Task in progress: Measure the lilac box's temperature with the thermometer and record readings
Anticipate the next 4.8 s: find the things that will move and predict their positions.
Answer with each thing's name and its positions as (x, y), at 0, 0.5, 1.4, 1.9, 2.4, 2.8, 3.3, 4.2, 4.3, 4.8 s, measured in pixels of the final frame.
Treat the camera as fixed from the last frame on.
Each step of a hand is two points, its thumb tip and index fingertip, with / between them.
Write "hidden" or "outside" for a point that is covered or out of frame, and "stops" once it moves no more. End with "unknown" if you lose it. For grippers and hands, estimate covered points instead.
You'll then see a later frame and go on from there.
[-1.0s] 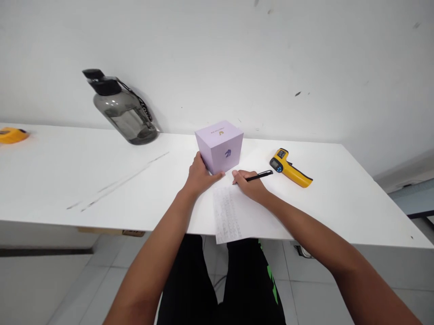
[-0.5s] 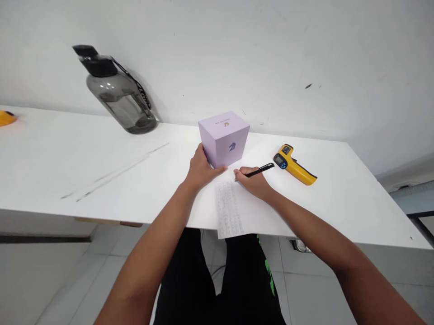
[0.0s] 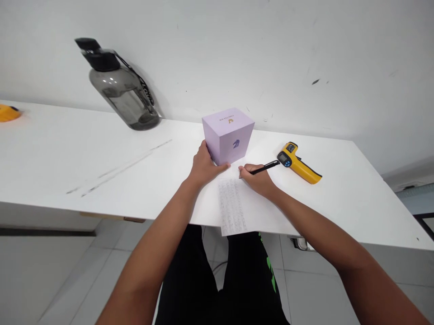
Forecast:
black pen: (260, 169) (261, 170) (260, 170) (267, 174) (248, 179) stops
yellow infrared thermometer: (296, 162) (296, 162) (296, 162) (296, 162) (296, 162) (290, 157) (291, 150) (303, 137) (295, 147) (263, 152)
left hand: (230, 165)/(214, 143) (230, 165)/(214, 143) (229, 165)/(214, 144) (229, 165)/(213, 145) (229, 164)/(211, 144) (227, 160)/(209, 142) stops
right hand: (237, 168)/(246, 179) (238, 167)/(246, 180) (239, 168)/(248, 180) (249, 154)/(244, 161) (274, 160)/(262, 150) (285, 167)/(291, 161) (286, 149)/(286, 143) (289, 140)/(304, 131) (291, 137)/(292, 137) (252, 157)/(254, 147)

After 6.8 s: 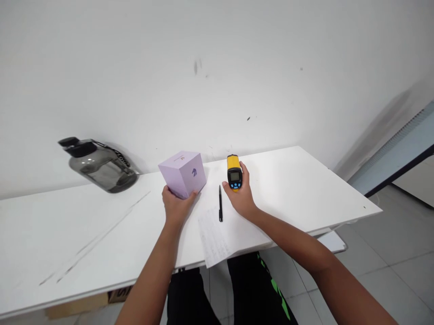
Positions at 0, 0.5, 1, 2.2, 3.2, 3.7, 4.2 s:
yellow infrared thermometer: (234, 173) (235, 173) (234, 173) (233, 174) (235, 166) (245, 172) (249, 177)
right hand: (223, 182)/(236, 162) (224, 181)/(236, 162) (224, 181)/(236, 163) (223, 182)/(235, 162) (233, 178)/(238, 156) (240, 179)/(247, 166) (225, 198)/(218, 198)

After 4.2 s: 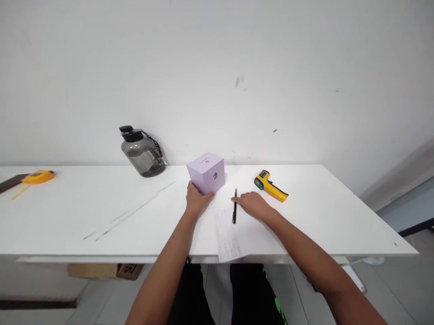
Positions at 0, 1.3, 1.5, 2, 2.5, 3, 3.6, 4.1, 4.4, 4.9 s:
black pen: (235, 207) (245, 201) (244, 199) (244, 198) (244, 197) (244, 197) (244, 197) (244, 196) (249, 191) (228, 202)
right hand: (241, 201)/(233, 200) (234, 189)/(233, 197) (231, 192)/(233, 206) (232, 195)/(236, 206) (233, 194)/(238, 206) (233, 194)/(237, 206) (233, 194)/(238, 205) (233, 193)/(238, 205) (235, 183)/(235, 193) (237, 198)/(228, 189)

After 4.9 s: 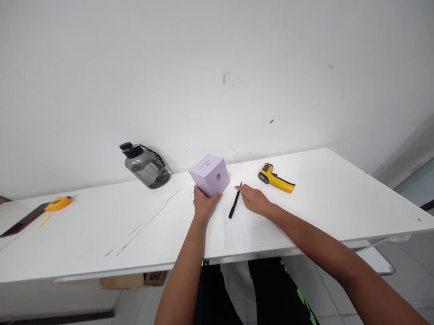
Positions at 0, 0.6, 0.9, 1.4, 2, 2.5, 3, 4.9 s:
yellow infrared thermometer: (273, 178) (270, 176) (267, 176) (242, 178) (237, 189) (237, 189) (237, 189) (249, 175)
left hand: (219, 193)/(202, 186) (220, 192)/(202, 184) (218, 188)/(203, 183) (220, 189)/(209, 184) stops
right hand: (244, 195)/(234, 187) (268, 185)/(274, 177) (268, 182)/(270, 176) (234, 194)/(239, 182) (232, 201)/(237, 198) (231, 202)/(236, 197) (232, 201)/(236, 196) (240, 187)/(244, 181)

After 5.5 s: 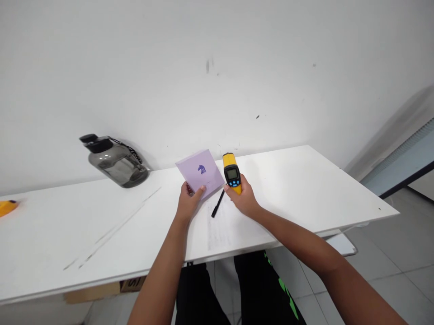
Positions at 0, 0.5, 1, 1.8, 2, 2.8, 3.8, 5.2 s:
black pen: (218, 203) (218, 203) (218, 203) (218, 203) (218, 202) (247, 200) (237, 196) (239, 195)
yellow infrared thermometer: (232, 172) (232, 172) (236, 173) (237, 174) (242, 177) stops
right hand: (223, 187)/(228, 178) (223, 186)/(227, 177) (234, 182)/(239, 171) (233, 186)/(232, 186) (228, 196)/(221, 195) (222, 196)/(226, 199) (221, 201)/(229, 206) (222, 199)/(230, 205)

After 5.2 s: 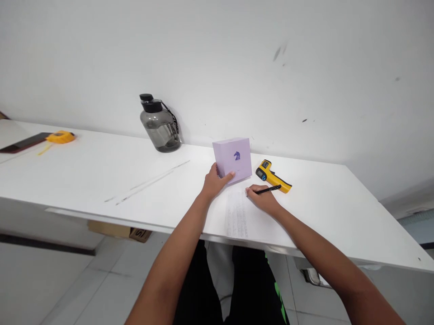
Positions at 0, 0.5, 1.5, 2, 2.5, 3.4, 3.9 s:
black pen: (264, 190) (265, 189) (242, 197) stops
yellow infrared thermometer: (271, 176) (271, 176) (271, 176) (268, 173) (286, 159) (253, 174) hidden
right hand: (246, 189)/(251, 197) (247, 189)/(252, 197) (261, 182)/(254, 176) (266, 180)/(271, 176) (272, 169)/(276, 162) (246, 189)/(248, 186) unknown

